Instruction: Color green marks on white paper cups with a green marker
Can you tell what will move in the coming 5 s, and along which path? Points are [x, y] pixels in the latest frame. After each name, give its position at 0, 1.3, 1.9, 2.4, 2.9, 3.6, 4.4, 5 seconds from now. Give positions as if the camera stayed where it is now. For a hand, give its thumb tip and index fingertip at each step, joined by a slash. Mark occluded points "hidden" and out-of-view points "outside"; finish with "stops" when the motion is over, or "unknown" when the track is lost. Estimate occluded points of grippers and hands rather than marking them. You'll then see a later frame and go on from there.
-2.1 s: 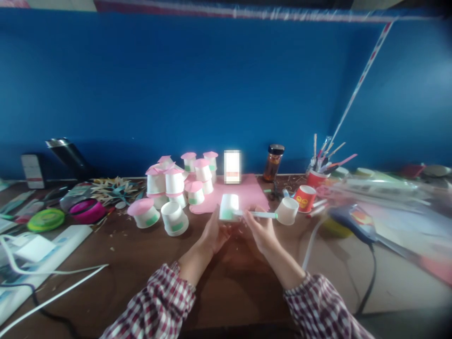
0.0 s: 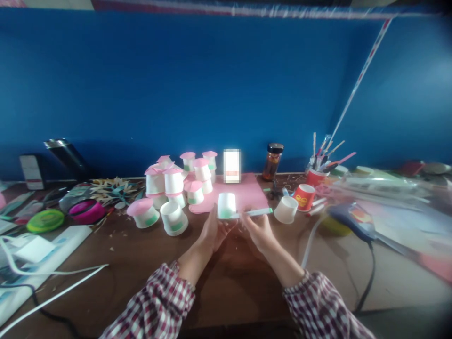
green marker: [254, 213] [251, 230] [245, 229] [238, 209] [239, 233] [252, 236] [249, 233] [247, 230]
left hand: [218, 203]/[230, 208] [214, 203]/[232, 205] [215, 199]/[231, 200] [216, 199]/[230, 200] [212, 199]/[233, 201] [210, 200]/[231, 202] [208, 200]/[222, 199] [216, 200]/[229, 201]
right hand: [241, 211]/[243, 216] [239, 221]/[236, 216] [238, 221]/[233, 211] [229, 203]/[220, 190] [232, 222]/[224, 210] [241, 222]/[236, 216] [239, 225]/[237, 221] [238, 223]/[233, 216]

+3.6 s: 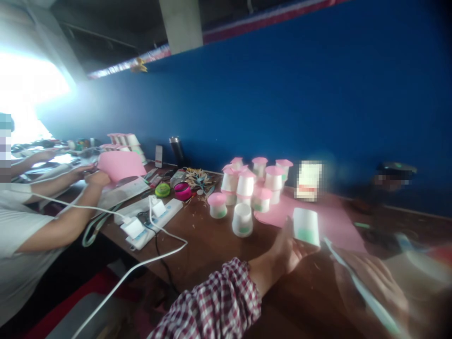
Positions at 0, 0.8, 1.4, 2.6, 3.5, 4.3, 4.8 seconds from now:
white paper cup with green marks: [306, 227] [298, 221] [307, 225] stops
green marker: [364, 293] [351, 283] [350, 278] [352, 274] stops
left hand: [285, 215]/[312, 225] [283, 213]/[299, 217] [295, 217]/[310, 223] [296, 219]/[304, 219] [298, 220]/[308, 217] [299, 221]/[309, 220] [301, 221]/[306, 216]
right hand: [340, 263]/[334, 252] [333, 264]/[331, 257] [333, 261]/[328, 249] [334, 257]/[331, 250] stops

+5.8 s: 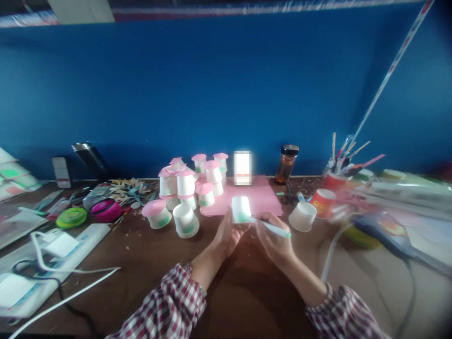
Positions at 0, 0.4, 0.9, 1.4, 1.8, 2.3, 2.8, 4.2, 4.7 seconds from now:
green marker: [272, 228] [275, 217] [275, 216] [272, 215] stops
right hand: [257, 222]/[255, 222] [266, 212]/[265, 212] [265, 212]/[264, 215] [261, 212]/[260, 215] [261, 212]/[260, 215] [260, 213]/[259, 219] [260, 212]/[261, 221] [259, 215]/[257, 218] [258, 215]/[257, 219]

